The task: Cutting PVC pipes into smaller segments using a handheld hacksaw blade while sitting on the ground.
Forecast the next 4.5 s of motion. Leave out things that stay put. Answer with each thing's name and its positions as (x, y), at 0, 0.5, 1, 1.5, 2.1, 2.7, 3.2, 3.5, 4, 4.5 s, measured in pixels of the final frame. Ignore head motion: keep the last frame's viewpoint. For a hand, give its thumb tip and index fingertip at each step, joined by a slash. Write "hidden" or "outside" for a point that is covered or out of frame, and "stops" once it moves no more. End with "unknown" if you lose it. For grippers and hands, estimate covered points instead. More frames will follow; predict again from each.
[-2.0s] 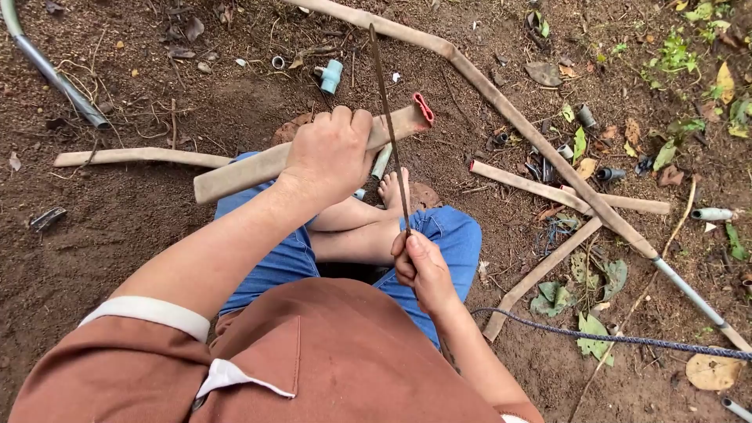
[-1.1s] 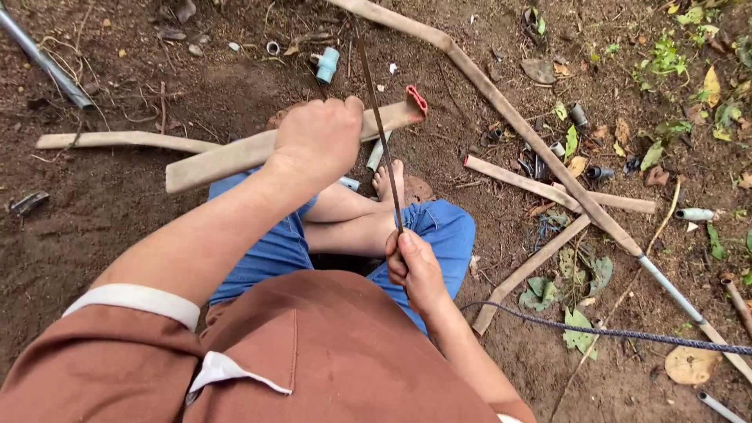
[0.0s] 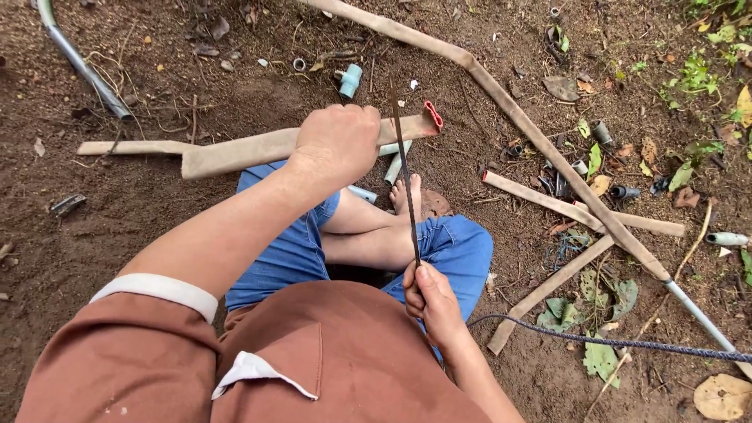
flat tan hose piece with red lining: (308, 142) (316, 142) (310, 145) (294, 139) (309, 151) (312, 164) (304, 150) (300, 166) (299, 167) (307, 170)
hacksaw blade: (404, 170) (406, 169) (401, 176) (401, 176) (434, 149) (406, 117) (385, 145) (386, 141) (376, 140) (382, 173)
left hand: (364, 133)/(358, 129) (369, 133)/(364, 131) (364, 129)/(358, 128) (348, 128)/(345, 126) (380, 154)/(370, 135) (369, 147)/(364, 147) (363, 160)/(355, 160) (367, 158)/(351, 162) (362, 159)/(348, 163) (358, 176)/(352, 165)
right hand: (424, 266)/(405, 283) (416, 274)/(399, 290) (408, 275)/(393, 292) (418, 272)/(396, 290) (421, 265)/(401, 257) (413, 229)/(404, 215) (398, 247)/(397, 230) (389, 233)/(390, 220) (387, 236)/(387, 228) (388, 249)/(386, 233)

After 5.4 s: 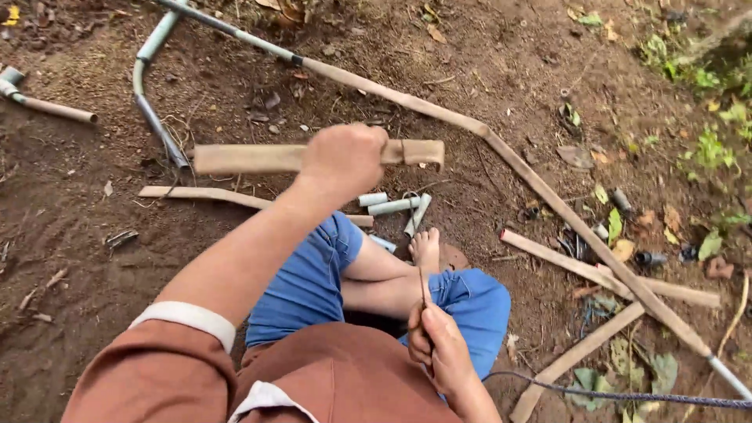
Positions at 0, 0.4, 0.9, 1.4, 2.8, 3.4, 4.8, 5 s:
flat tan hose piece with red lining: (317, 156) (311, 180) (305, 180) (352, 235) (356, 216) (337, 207) (369, 204) (351, 200)
hacksaw blade: (412, 214) (403, 228) (403, 224) (432, 253) (420, 208) (402, 211) (430, 178) (420, 203)
left hand: (371, 143)/(365, 151) (382, 165)/(360, 167) (370, 174)/(365, 172) (406, 247)/(403, 245) (394, 224)/(391, 217) (378, 205)/(378, 201) (395, 209)/(391, 209) (386, 203)/(380, 203)
right hand: (428, 312)/(414, 325) (420, 317)/(407, 334) (415, 323)/(400, 339) (433, 300)/(417, 311) (421, 295)/(408, 312) (417, 308)/(404, 326) (437, 265)/(425, 284) (432, 280)/(421, 301)

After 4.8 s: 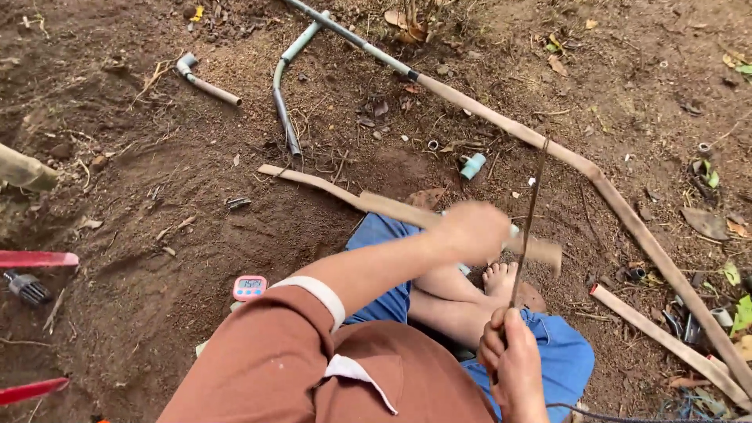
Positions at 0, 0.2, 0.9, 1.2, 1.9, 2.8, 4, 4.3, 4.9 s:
flat tan hose piece with red lining: (461, 230) (444, 222) (424, 194) (439, 204) (445, 190) (456, 205) (459, 213) (465, 232) (470, 242)
hacksaw blade: (529, 223) (510, 245) hidden hidden (507, 275) (520, 271) (521, 334) (531, 325) (518, 322)
left hand: (485, 242)/(481, 242) (478, 234)/(471, 233) (465, 210)/(461, 211) (474, 205)/(467, 206) (482, 194)/(478, 193) (500, 215)/(494, 220) (518, 231)/(502, 201) (522, 246)/(507, 221) (492, 224)/(496, 255)
right hand: (513, 311)/(495, 325) (503, 324)/(486, 341) (486, 355)/(469, 366) (486, 341)/(469, 351) (500, 339)/(482, 352) (512, 334)/(491, 346) (496, 411)/(489, 422) (497, 410)/(489, 416) outside

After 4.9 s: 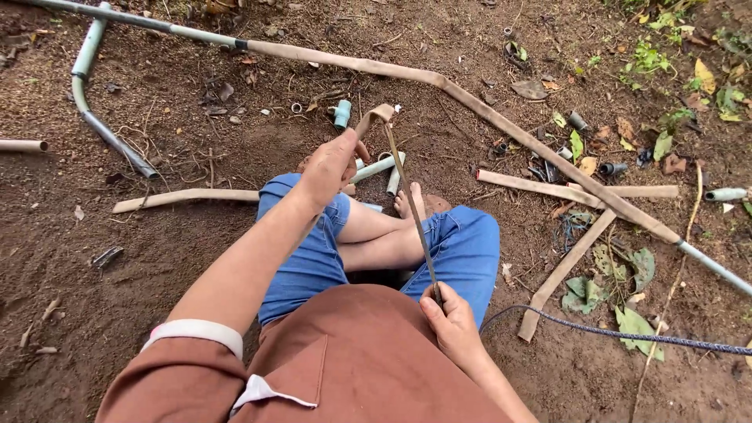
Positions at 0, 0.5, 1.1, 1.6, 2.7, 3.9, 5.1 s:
flat tan hose piece with red lining: (338, 159) (325, 174) (257, 174) (257, 147) (340, 166) (342, 171) (335, 129)
hacksaw blade: (412, 209) (443, 228) (506, 207) (671, 206) (358, 110) (366, 110) (412, 107)
left hand: (348, 132)/(367, 160) (343, 183)/(345, 156) (303, 147)/(292, 136) (281, 114)/(282, 96) (380, 141)/(386, 148) (393, 130)/(388, 143) (358, 120)/(372, 109)
right hand: (423, 300)/(423, 308) (451, 330)/(440, 315) (486, 329)/(476, 313) (608, 259)/(595, 218) (418, 175)/(412, 154) (416, 177)/(413, 160) (429, 172)/(422, 147)

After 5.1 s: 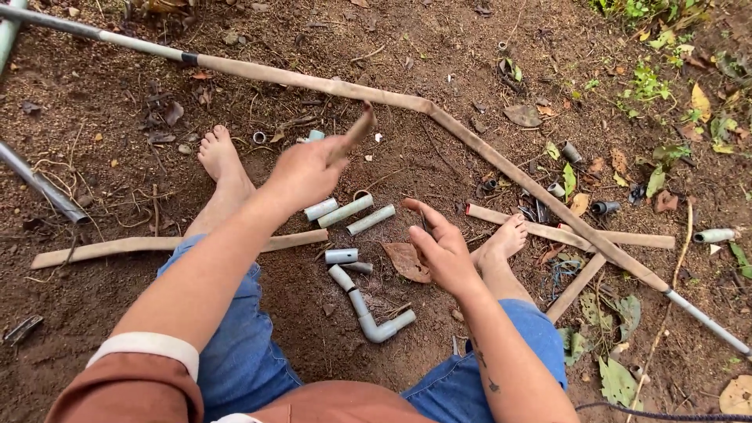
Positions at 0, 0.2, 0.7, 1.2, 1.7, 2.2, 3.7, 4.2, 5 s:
flat tan hose piece with red lining: (308, 174) (250, 155) (271, 189) (267, 193) (271, 195) (260, 192) (280, 185) (263, 184) (285, 191)
hacksaw blade: (397, 153) (395, 137) (348, 162) (342, 166) (341, 167) (334, 166) (350, 155) (342, 162) (353, 155)
left hand: (335, 165)/(352, 150) (299, 145)/(312, 142) (320, 161)/(308, 158) (319, 171)/(309, 163) (324, 171)/(309, 173) (312, 156)/(302, 164) (334, 168)/(333, 166) (314, 164)/(313, 163) (333, 176)/(337, 176)
right hand: (415, 228)/(408, 197) (418, 231)/(405, 208) (387, 246)/(383, 221) (381, 248)/(378, 227) (378, 248)/(376, 231) (376, 250)/(374, 239) (380, 239)/(375, 232) stops

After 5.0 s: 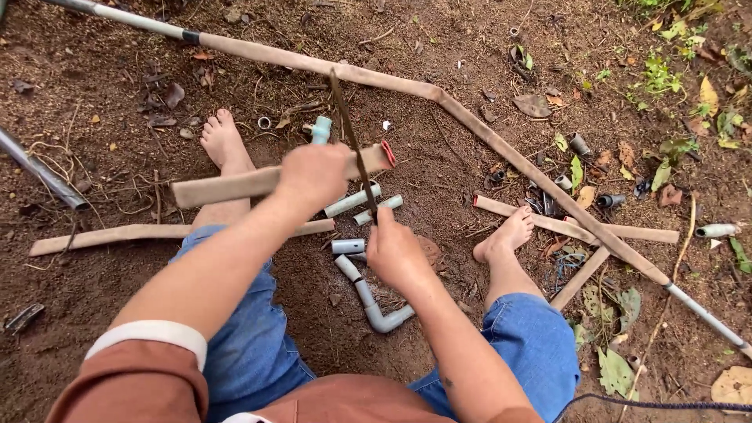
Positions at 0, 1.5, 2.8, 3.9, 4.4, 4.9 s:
flat tan hose piece with red lining: (282, 179) (279, 167) (269, 161) (267, 164) (280, 159) (257, 163)
hacksaw blade: (354, 143) (349, 138) (346, 147) (338, 137) (350, 130) (334, 149)
left hand: (332, 164)/(335, 165) (327, 154)/(326, 152) (318, 149)/(325, 148) (314, 141)/(321, 143) (328, 144)/(335, 143) (305, 142)/(307, 142)
right hand: (374, 232)/(373, 228) (378, 223)/(374, 213) (369, 234)/(365, 226) (372, 227)/(368, 217) (379, 217)/(375, 204) (363, 241)/(365, 237)

